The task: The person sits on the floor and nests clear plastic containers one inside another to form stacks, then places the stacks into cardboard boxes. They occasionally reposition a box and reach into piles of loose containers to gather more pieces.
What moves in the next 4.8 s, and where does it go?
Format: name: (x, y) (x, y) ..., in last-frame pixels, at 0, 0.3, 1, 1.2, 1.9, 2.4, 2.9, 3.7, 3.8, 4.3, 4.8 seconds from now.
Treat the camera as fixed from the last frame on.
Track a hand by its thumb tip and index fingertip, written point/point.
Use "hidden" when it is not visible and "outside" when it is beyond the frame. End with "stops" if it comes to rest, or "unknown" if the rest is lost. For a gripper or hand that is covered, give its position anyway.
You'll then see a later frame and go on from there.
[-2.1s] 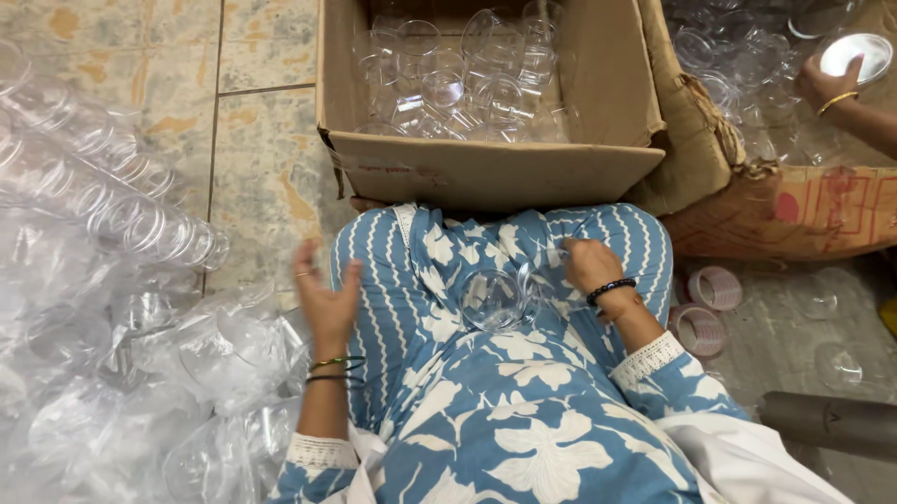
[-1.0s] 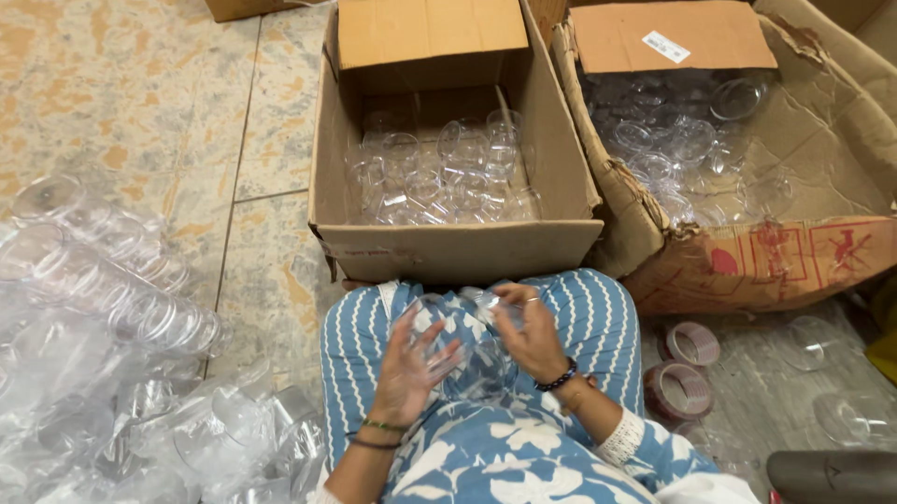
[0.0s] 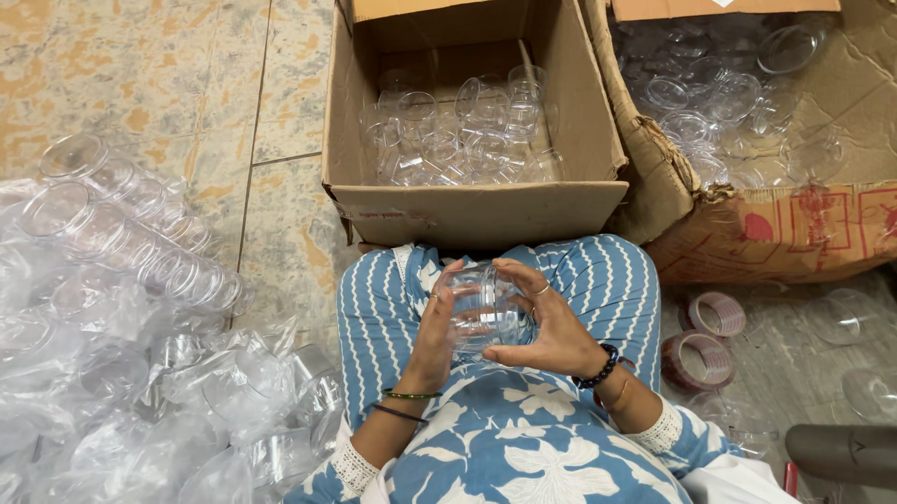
clear plastic container: (469, 305) (470, 306) (460, 313) (463, 307) (450, 298) (440, 298) (447, 296) (410, 314) (426, 310) (463, 323) (481, 330)
clear round plastic lid: (512, 307) (514, 308) (500, 312) (501, 307) (471, 306) (477, 307) (482, 312) (492, 332) hidden hidden hidden
clear round plastic lid: hidden hidden hidden hidden hidden hidden hidden hidden (489, 328) (525, 293) (513, 321)
left hand: (441, 291)/(459, 264) (446, 295)/(460, 264) (441, 303)/(452, 272) (436, 300)/(450, 265) (401, 274)/(465, 282) (425, 316)/(415, 261) (457, 301)/(434, 264) (373, 311)/(401, 277) (394, 316)/(407, 277) (476, 366)/(455, 280) (497, 383)/(477, 289)
right hand: (492, 356)/(502, 265) (495, 360)/(504, 267) (483, 359)/(494, 272) (478, 357)/(492, 266) (467, 346)/(469, 274) (468, 353)/(476, 274) (472, 344)/(474, 288) (505, 334)/(514, 300) (495, 350)/(501, 306) (551, 296)/(542, 265) (510, 363)/(504, 283)

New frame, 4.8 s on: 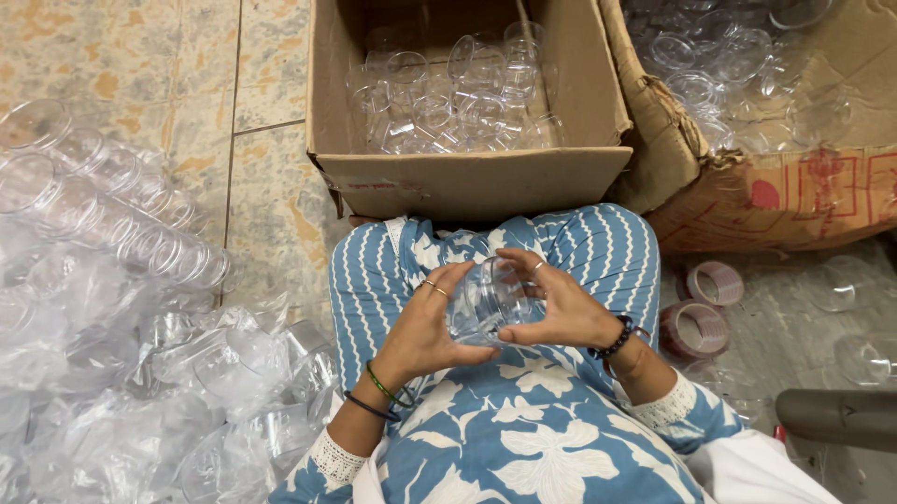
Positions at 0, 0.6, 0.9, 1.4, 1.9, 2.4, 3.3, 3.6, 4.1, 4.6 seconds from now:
clear plastic container: (476, 304) (480, 315) (483, 319) (448, 300) (398, 276) (358, 257) (145, 246) (126, 233) hidden hidden
clear round plastic lid: (510, 295) (509, 312) (508, 316) (463, 297) (413, 270) (360, 251) (140, 240) (120, 230) hidden hidden
left hand: (494, 357)/(473, 262) (499, 368)/(483, 269) (507, 366)/(482, 271) (468, 338)/(433, 259) (420, 312)/(385, 249) (403, 280)/(359, 239) (187, 242)/(118, 249) (325, 215)/(285, 204) (409, 152)/(398, 106) (398, 118)/(360, 135)
right hand: (507, 337)/(500, 255) (508, 355)/(498, 269) (507, 354)/(497, 273) (462, 319)/(455, 259) (411, 290)/(409, 253) (409, 297)/(404, 244) (523, 236)/(532, 212) (467, 285)/(470, 230) (579, 275)/(588, 214) (582, 275)/(597, 228)

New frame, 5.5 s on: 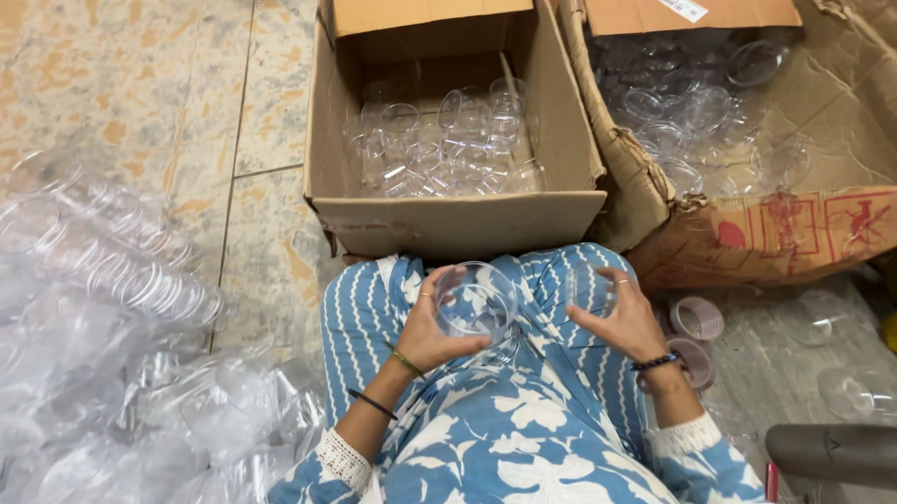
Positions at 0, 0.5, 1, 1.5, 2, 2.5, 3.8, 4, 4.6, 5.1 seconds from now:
clear plastic container: (474, 302) (480, 332) (480, 342) (477, 353) (480, 364) (480, 362) (455, 356) (455, 357) (457, 365) (380, 309)
clear round plastic lid: (589, 293) (503, 330) (503, 337) (503, 347) (500, 358) (500, 357) (490, 360) (481, 364) (471, 360) (391, 305)
left hand: (482, 342)/(454, 269) (496, 379)/(476, 286) (498, 392)/(480, 297) (492, 404)/(477, 308) (494, 418)/(471, 327) (497, 420)/(473, 326) (449, 345)/(458, 319) (466, 358)/(452, 317) (481, 421)/(435, 334) (397, 347)/(360, 280)
right hand: (570, 316)/(600, 269) (502, 377)/(500, 293) (501, 387)/(500, 311) (499, 395)/(496, 318) (491, 409)/(491, 333) (494, 408)/(495, 334) (473, 394)/(474, 325) (474, 407)/(471, 334) (479, 393)/(458, 326) (382, 324)/(374, 278)

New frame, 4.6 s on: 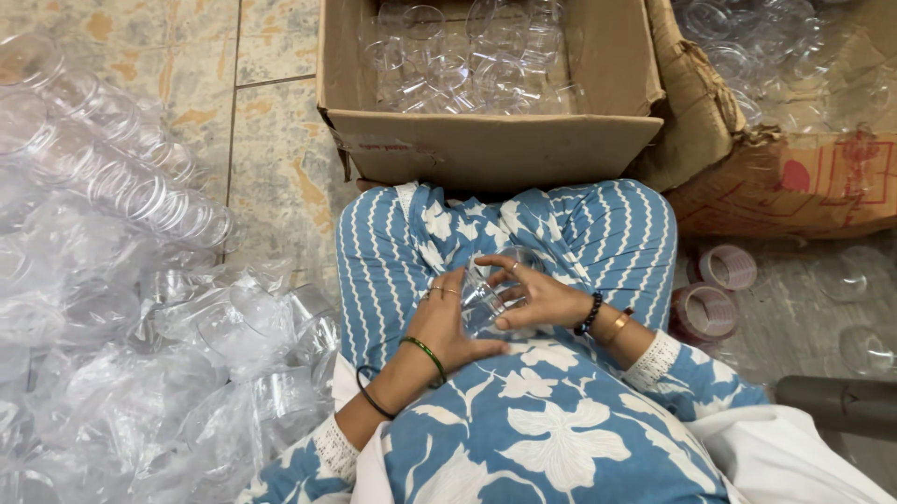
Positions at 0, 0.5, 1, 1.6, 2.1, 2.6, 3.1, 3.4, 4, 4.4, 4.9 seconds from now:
clear plastic container: (479, 298) (399, 236) (394, 242) (390, 243) (122, 184) (71, 168) (71, 168) hidden hidden hidden hidden
clear round plastic lid: (495, 294) (411, 233) (405, 237) (392, 237) (120, 178) (63, 163) (63, 163) hidden hidden hidden hidden
clear plastic container: hidden hidden hidden hidden hidden hidden hidden (418, 87) (432, 50) (484, 201) (505, 240)
clear round plastic lid: hidden hidden hidden hidden hidden hidden (551, 229) (575, 254) (555, 228) (537, 199) (539, 238)
left hand: (499, 354)/(454, 266) (414, 277)/(377, 205) (414, 279)/(380, 216) (425, 281)/(354, 218) (183, 180)/(83, 186) (173, 198)/(35, 210) (263, 186)/(201, 185) (441, 99)/(418, 84) (454, 62)/(419, 79) (503, 253)/(442, 153) (512, 289)/(474, 182)
right hand: (499, 326)/(479, 259) (399, 252)/(391, 205) (401, 263)/(396, 212) (423, 234)/(413, 223) (468, 215)/(466, 192) (520, 281)/(516, 245) (564, 235)/(562, 219) (581, 285)/(584, 246) (545, 256)/(560, 206) (536, 234)/(538, 168) (519, 287)/(535, 201)

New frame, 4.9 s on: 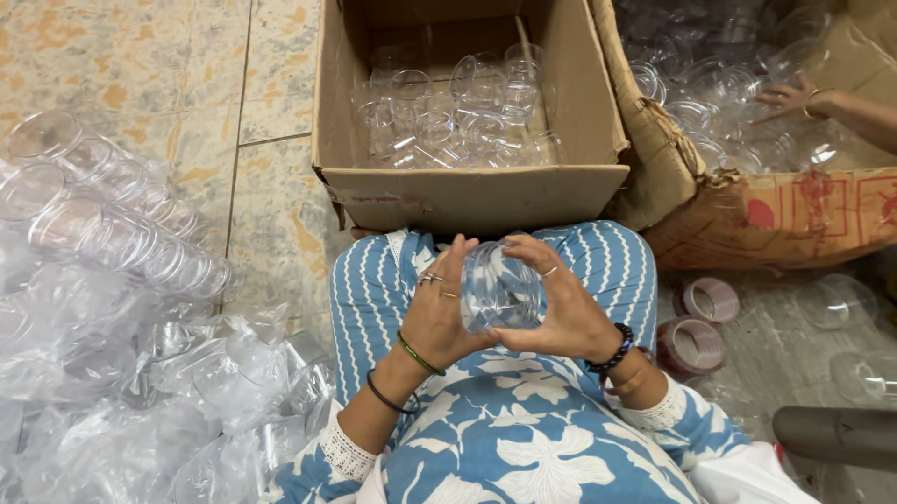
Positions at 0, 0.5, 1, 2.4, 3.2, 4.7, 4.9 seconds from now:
clear plastic container: (488, 287) (489, 297) (435, 301) (417, 304) (406, 280) hidden hidden
clear round plastic lid: (520, 284) (514, 293) (447, 297) (429, 302) (411, 273) hidden hidden
left hand: (498, 334)/(455, 235) (498, 346)/(462, 244) (448, 341)/(408, 258) (434, 341)/(398, 273) (426, 312)/(372, 263) (297, 119)/(282, 100) (403, 73)/(390, 60)
right hand: (504, 332)/(514, 249) (497, 342)/(498, 265) (441, 331)/(430, 266) (424, 330)/(413, 273) (430, 275)/(421, 261) (486, 195)/(476, 178) (458, 88)/(465, 67)

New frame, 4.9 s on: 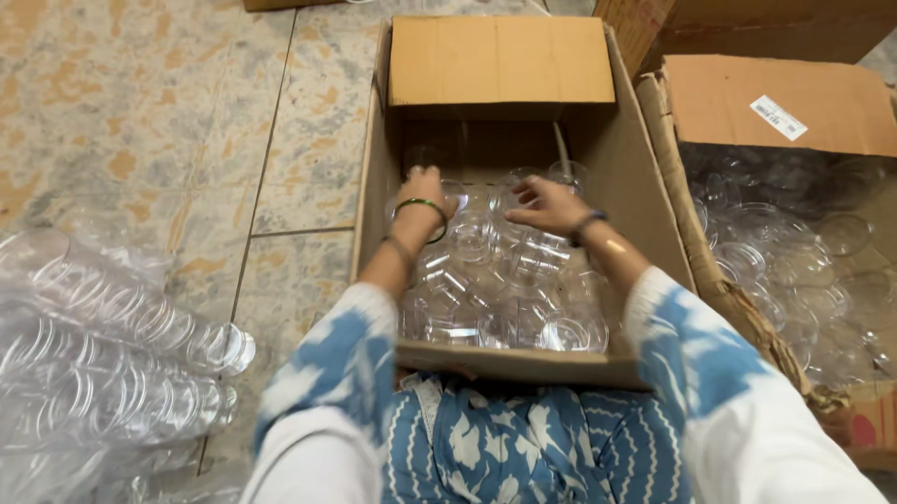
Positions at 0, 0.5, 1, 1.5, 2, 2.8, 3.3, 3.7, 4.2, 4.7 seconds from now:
clear plastic container: (425, 200) (411, 211) (450, 168) (468, 163) (449, 160) (439, 179) (437, 180) (439, 179) (426, 179) (424, 186)
bunch of clear plastic lids: hidden (514, 225) (520, 226) (538, 216) (546, 442) (521, 410) stops
bunch of clear plastic pieces: hidden hidden hidden hidden (572, 270) (571, 237) (571, 233) (570, 235) (613, 287) (542, 468)
left hand: (444, 194)/(431, 178) (424, 229)/(414, 225) (461, 196)/(436, 190) (466, 184)/(442, 182) (410, 150)/(435, 147) (438, 160)/(415, 163) (440, 163)/(414, 164) (443, 164)/(415, 165) (441, 163)/(407, 162) (451, 181)/(408, 174)
right hand: (507, 224)/(515, 197) (497, 282)/(494, 246) (516, 260)/(515, 242) (522, 249)/(534, 236) (576, 499)/(577, 456) (553, 273)/(542, 254) (554, 294)/(528, 250) (558, 278)/(529, 245) (630, 356)/(630, 242) (619, 441)/(591, 352)

